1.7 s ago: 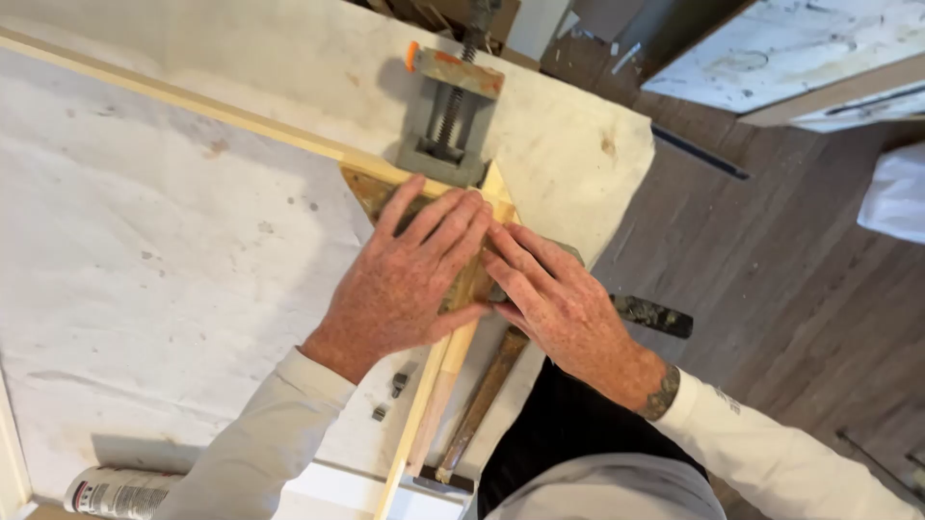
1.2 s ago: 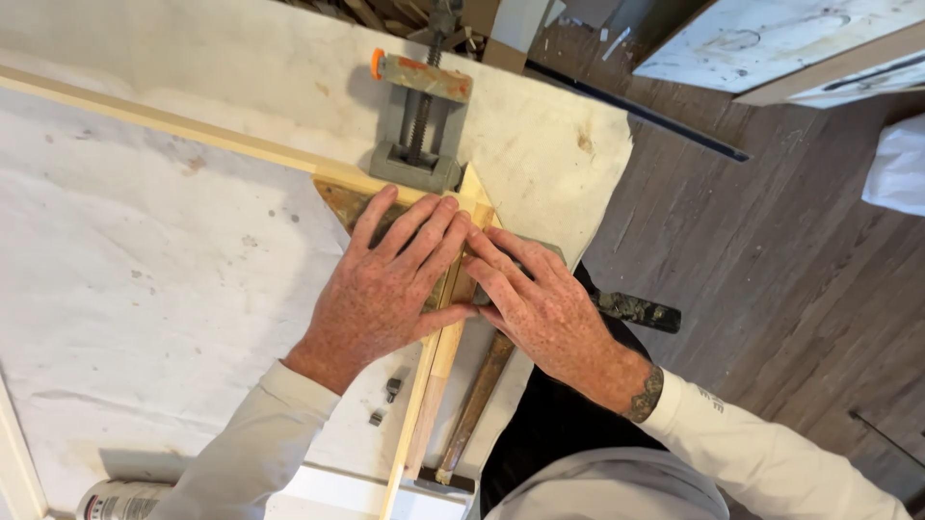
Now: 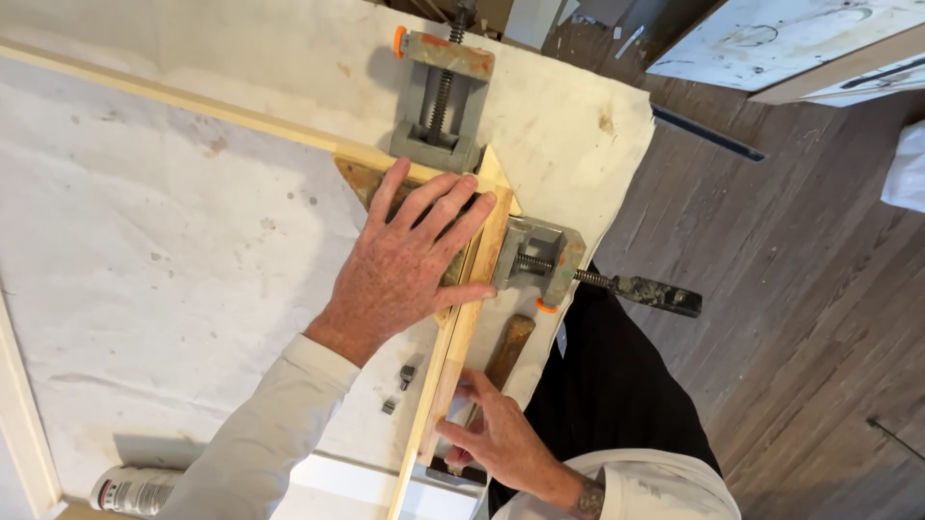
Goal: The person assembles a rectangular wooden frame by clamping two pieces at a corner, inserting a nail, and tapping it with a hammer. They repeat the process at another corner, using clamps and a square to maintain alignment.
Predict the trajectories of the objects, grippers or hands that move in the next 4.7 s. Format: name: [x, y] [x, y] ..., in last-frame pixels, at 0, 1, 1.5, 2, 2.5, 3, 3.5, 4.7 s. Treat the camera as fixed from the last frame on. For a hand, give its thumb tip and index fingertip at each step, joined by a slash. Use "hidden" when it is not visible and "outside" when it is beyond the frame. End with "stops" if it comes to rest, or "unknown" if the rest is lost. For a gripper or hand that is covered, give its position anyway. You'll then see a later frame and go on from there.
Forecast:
long thin wooden frame strip: [418, 426] [418, 426] [418, 426] [418, 426] [418, 417] [410, 432] [403, 475] [416, 420]
left hand: [494, 295]/[491, 198] [499, 291]/[486, 196] [500, 283]/[485, 194] [503, 284]/[482, 191] [423, 413]/[426, 390] [423, 413]/[419, 383] [397, 394]/[404, 376] [430, 401]/[435, 366]
right hand: [435, 425]/[447, 379] [451, 437]/[466, 374] [481, 272]/[490, 217] [484, 263]/[486, 213] [485, 271]/[479, 215] [482, 273]/[477, 219] [490, 274]/[487, 222] [484, 278]/[476, 224]

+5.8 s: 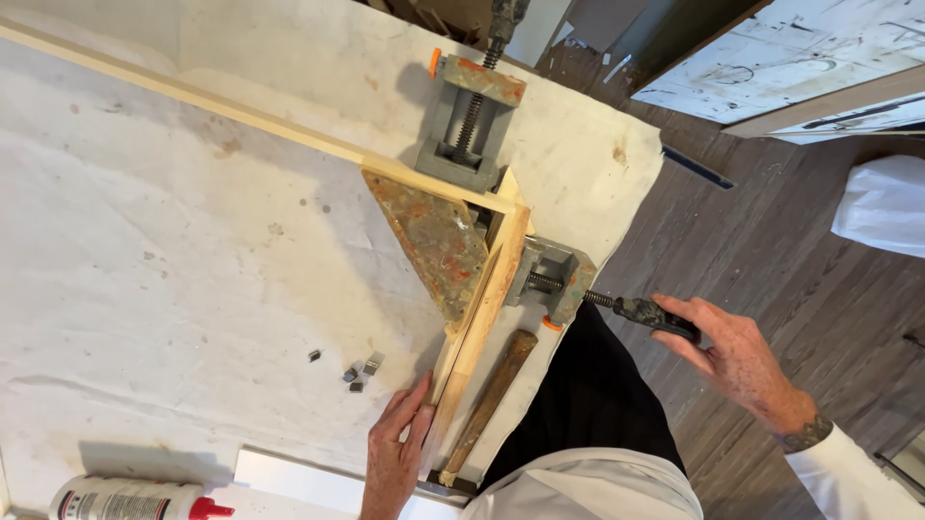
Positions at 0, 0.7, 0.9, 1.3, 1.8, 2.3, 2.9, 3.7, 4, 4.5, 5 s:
black clamp screw handle: [659, 318] [660, 319] [660, 320] [639, 315] [638, 313] [631, 315] [632, 311] [657, 317] stops
right hand: [659, 343]/[657, 299] [671, 306]/[639, 335] [667, 307]/[638, 337] [616, 333]/[635, 306] [625, 336]/[655, 344] [604, 324]/[630, 323] [619, 339]/[641, 336] [532, 270]/[525, 167] [534, 272]/[540, 158] [569, 257]/[584, 146] [562, 265]/[595, 157]

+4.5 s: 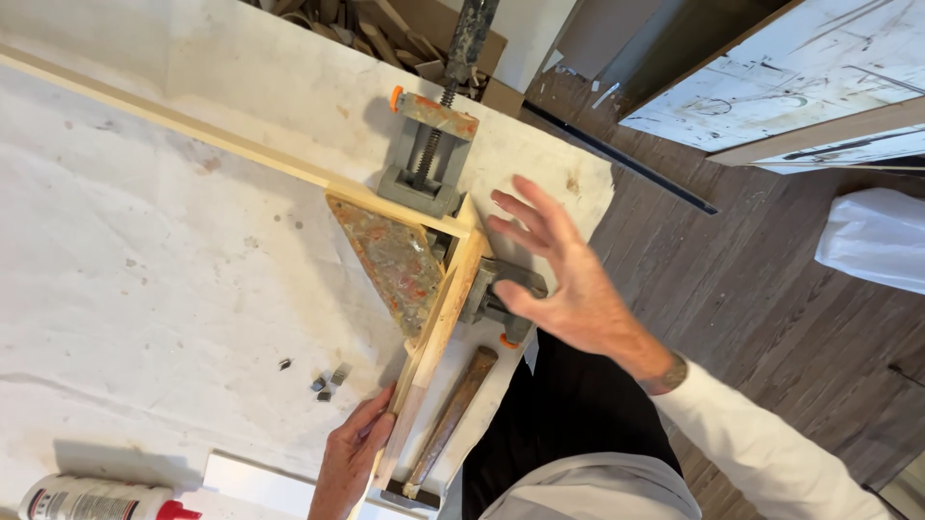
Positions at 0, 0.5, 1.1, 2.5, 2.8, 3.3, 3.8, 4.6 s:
long thin wooden frame strip: [392, 412] [394, 414] [398, 416] [359, 473] stops
small metal V-nail: [285, 364] [285, 364] [285, 364] [285, 364] [285, 364] [285, 364] [275, 441] outside
left hand: [389, 420]/[393, 390] [390, 419]/[394, 389] [390, 422]/[393, 390] outside outside [282, 401]/[267, 385] [235, 446]/[254, 408] outside
right hand: [495, 287]/[517, 184] [486, 293]/[519, 198] [665, 187]/[660, 169] outside outside outside outside/[362, 502] outside

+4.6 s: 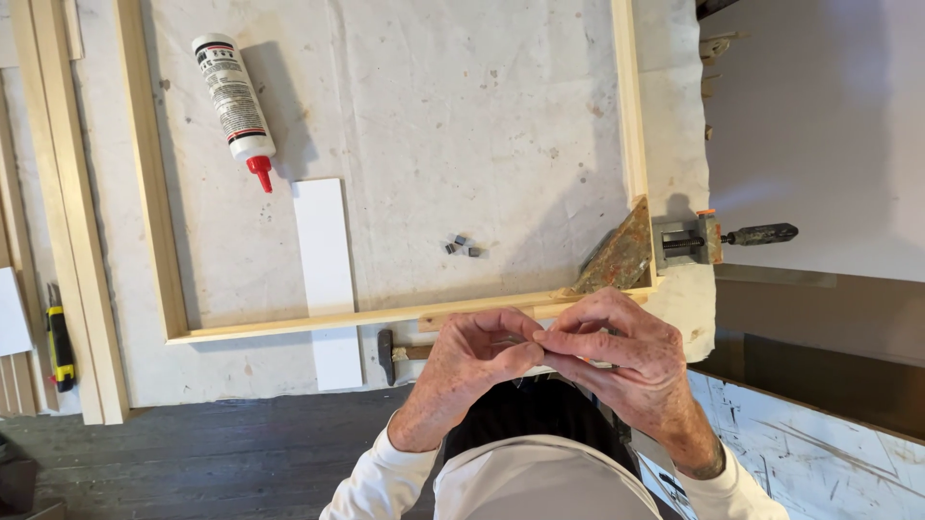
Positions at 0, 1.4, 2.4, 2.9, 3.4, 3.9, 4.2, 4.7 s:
wooden-handled hammer: [418, 352] [418, 352] [418, 352] [418, 352] [480, 398] [759, 236] [707, 238] [694, 241]
small metal V-nail: [542, 344] [596, 327] [573, 513] [528, 496] [546, 476] [664, 295] [664, 291] [662, 287]
left hand: [541, 349]/[543, 343] [562, 341]/[564, 336] outside [528, 498]/[528, 496] [540, 480]/[543, 482] [660, 299]/[667, 299] [662, 289]/[664, 293] [653, 290]/[654, 290]
right hand: [544, 361]/[541, 337] [612, 336]/[610, 339] [580, 509]/[581, 515] [507, 421]/[498, 380] [519, 414]/[509, 390] [707, 289]/[731, 278] [675, 278]/[699, 270] [666, 281]/[688, 270]

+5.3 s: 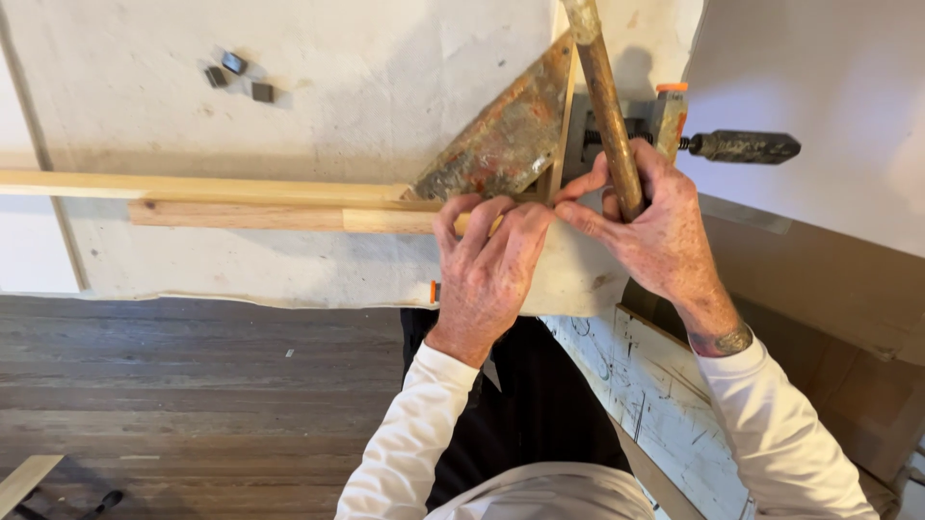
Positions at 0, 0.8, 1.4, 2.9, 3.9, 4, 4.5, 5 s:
wooden-handled hammer: [604, 98] [608, 86] [605, 91] [653, 336] [641, 329] [644, 323] [695, 356] [672, 376]
left hand: [538, 207]/[546, 214] [542, 203]/[538, 214] [539, 201]/[537, 217] [526, 219]/[539, 231] [532, 215]/[533, 241] [532, 213]/[533, 241] [527, 230]/[535, 231] [535, 237]/[536, 145]
right hand: [562, 207]/[599, 188] [563, 199]/[598, 188] [564, 207]/[600, 188] [667, 415]/[676, 350] [658, 409]/[669, 346] [657, 403]/[669, 345] [706, 441]/[696, 397] [683, 457]/[673, 435]

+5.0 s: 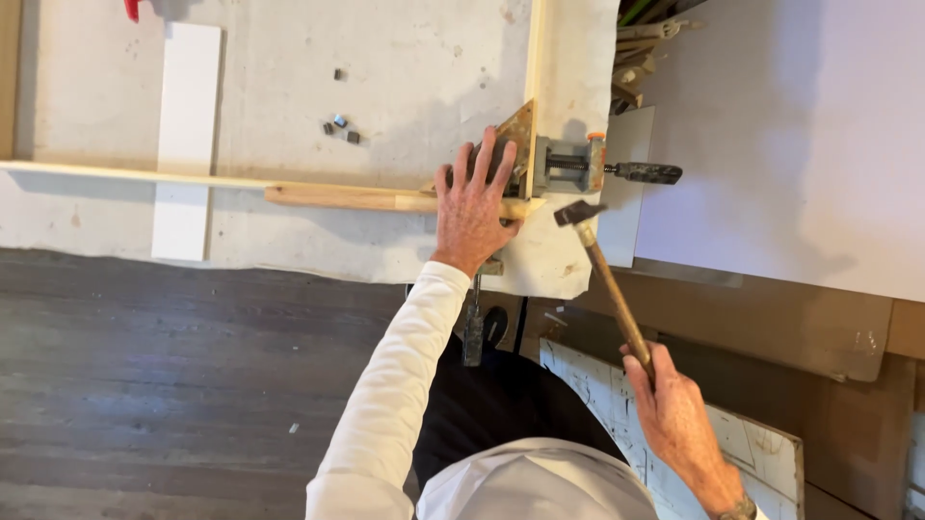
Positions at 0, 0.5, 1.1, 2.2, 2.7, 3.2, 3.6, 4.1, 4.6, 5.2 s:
wooden-handled hammer: [610, 290] [585, 259] [630, 266] [667, 262] [581, 265] [664, 252] [688, 268] [597, 255] [701, 278] [535, 305]
left hand: [518, 222]/[511, 144] [518, 223]/[511, 142] [517, 224]/[510, 144] [517, 221]/[509, 141] [520, 222]/[511, 139] [518, 220]/[512, 142] [515, 219]/[507, 141] [525, 222]/[512, 138] [524, 221]/[514, 141] [478, 352]/[484, 333]
right hand: [630, 361]/[626, 357] [609, 327]/[612, 320] [634, 332]/[635, 327] [657, 332]/[651, 320] [601, 325]/[608, 321] [655, 324]/[646, 308] [661, 329]/[650, 317] [613, 317]/[617, 318] [671, 356]/[659, 351] [575, 359]/[569, 321]

